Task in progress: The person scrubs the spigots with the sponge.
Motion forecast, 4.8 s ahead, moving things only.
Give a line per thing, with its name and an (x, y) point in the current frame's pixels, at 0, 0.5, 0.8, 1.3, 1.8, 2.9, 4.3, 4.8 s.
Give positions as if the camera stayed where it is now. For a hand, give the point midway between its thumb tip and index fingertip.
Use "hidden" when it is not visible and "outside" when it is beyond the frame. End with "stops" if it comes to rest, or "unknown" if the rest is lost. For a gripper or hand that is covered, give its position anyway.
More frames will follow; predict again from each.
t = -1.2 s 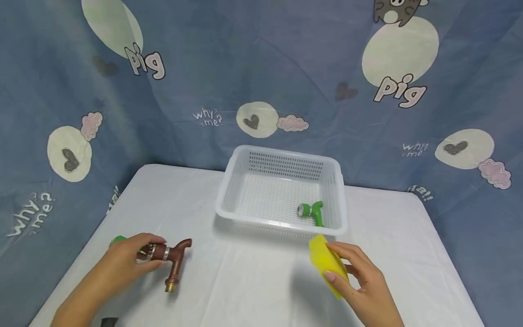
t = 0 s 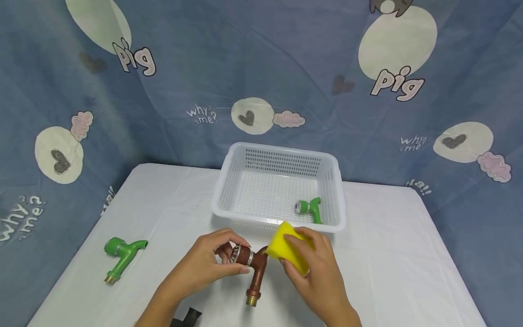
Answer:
brown spigot: (257, 263) (264, 263) (266, 259) (266, 257) (265, 259) (259, 251) (263, 240) (262, 242)
yellow sponge: (288, 246) (289, 246) (297, 240) (296, 242) (289, 250) (280, 262) (284, 265) (279, 258)
left hand: (241, 259) (248, 259) (249, 255) (251, 256) (252, 251) (245, 244) (243, 233) (243, 234)
right hand: (275, 249) (275, 247) (281, 241) (281, 244) (278, 245) (268, 264) (276, 268) (274, 261)

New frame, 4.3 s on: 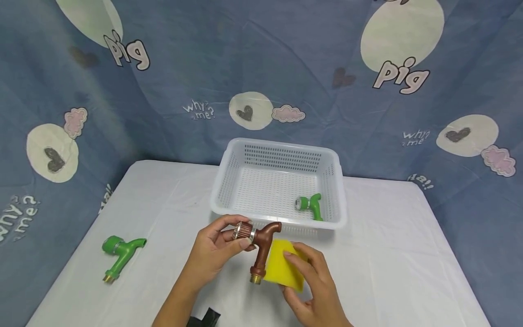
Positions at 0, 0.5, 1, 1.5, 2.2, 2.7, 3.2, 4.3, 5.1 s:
brown spigot: (262, 240) (261, 242) (263, 241) (260, 234) (256, 231) (256, 231) (257, 231) (259, 235) (263, 236)
yellow sponge: (284, 264) (279, 257) (278, 255) (284, 250) (278, 244) (277, 244) (277, 244) (279, 246) (283, 244)
left hand: (241, 232) (242, 233) (243, 231) (239, 227) (233, 223) (234, 224) (233, 225) (237, 230) (240, 226)
right hand: (276, 267) (274, 261) (274, 261) (279, 251) (273, 248) (271, 248) (272, 248) (270, 246) (276, 241)

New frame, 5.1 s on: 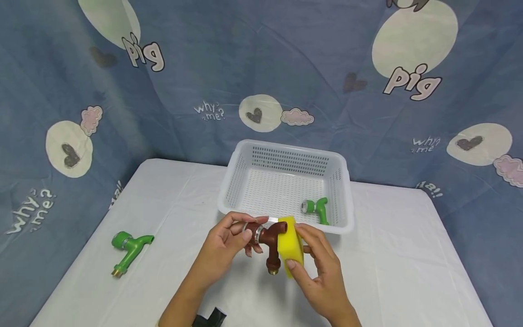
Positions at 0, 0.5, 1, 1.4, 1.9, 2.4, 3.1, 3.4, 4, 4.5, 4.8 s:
brown spigot: (270, 237) (264, 235) (267, 232) (265, 228) (278, 251) (267, 249) (271, 258) stops
yellow sponge: (290, 245) (282, 255) (297, 238) (282, 247) (298, 240) (288, 251) (291, 247) (289, 245) (295, 240) (303, 236) (294, 242)
left hand: (247, 226) (242, 222) (245, 227) (244, 227) (261, 244) (262, 245) (258, 243) stops
right hand: (282, 243) (271, 250) (287, 238) (273, 244) (290, 242) (277, 251) (282, 245) (277, 246) (285, 241) (290, 237) (282, 244)

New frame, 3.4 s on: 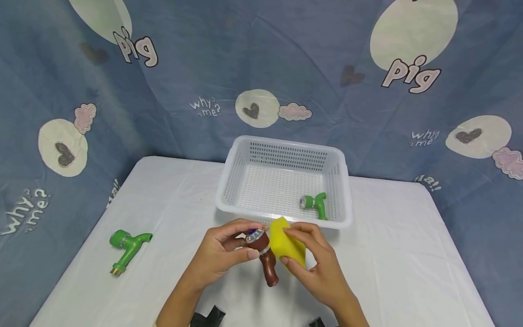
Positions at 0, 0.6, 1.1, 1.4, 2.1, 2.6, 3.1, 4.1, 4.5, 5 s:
brown spigot: (266, 255) (268, 255) (269, 255) (269, 256) (267, 250) (263, 242) (258, 235) (257, 230) (252, 228) (263, 232)
yellow sponge: (287, 242) (293, 237) (301, 233) (292, 239) (292, 240) (304, 231) (283, 243) (277, 247) (277, 253) (284, 244)
left hand: (253, 238) (253, 238) (254, 240) (255, 241) (251, 234) (245, 227) (241, 219) (235, 220) (231, 218) (243, 225)
right hand: (275, 243) (283, 238) (288, 234) (281, 241) (282, 240) (292, 229) (278, 246) (270, 247) (268, 251) (276, 242)

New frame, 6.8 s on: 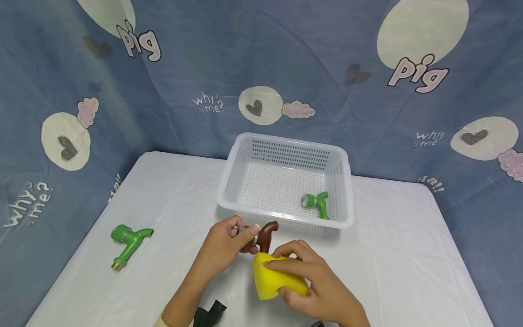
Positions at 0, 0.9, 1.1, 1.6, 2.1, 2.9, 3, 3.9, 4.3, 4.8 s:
brown spigot: (263, 238) (264, 240) (265, 243) (262, 233) (263, 239) (268, 254) (271, 251) (271, 244) (270, 239) (260, 243)
yellow sponge: (276, 277) (269, 269) (268, 280) (273, 261) (269, 274) (296, 239) (302, 237) (304, 235) (308, 232) (286, 243)
left hand: (245, 232) (247, 236) (248, 236) (245, 233) (247, 231) (261, 249) (262, 249) (265, 247) (262, 242) (264, 246)
right hand: (266, 272) (256, 269) (256, 277) (264, 260) (257, 271) (285, 242) (291, 238) (292, 234) (293, 233) (276, 247)

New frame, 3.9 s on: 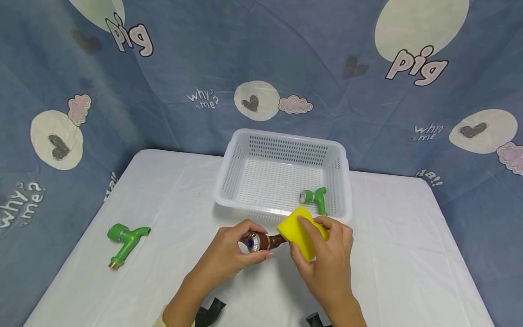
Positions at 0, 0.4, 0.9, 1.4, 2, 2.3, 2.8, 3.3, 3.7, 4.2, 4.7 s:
brown spigot: (268, 242) (267, 237) (257, 240) (258, 239) (265, 237) (265, 243) (266, 249) (275, 251) (277, 254) (277, 253) (275, 250)
yellow sponge: (302, 233) (305, 230) (283, 241) (286, 239) (290, 245) (291, 242) (292, 243) (305, 230) (298, 234) (306, 232) (307, 231)
right hand: (289, 231) (290, 231) (274, 245) (275, 244) (282, 246) (281, 243) (281, 245) (295, 233) (286, 237) (294, 233) (298, 231)

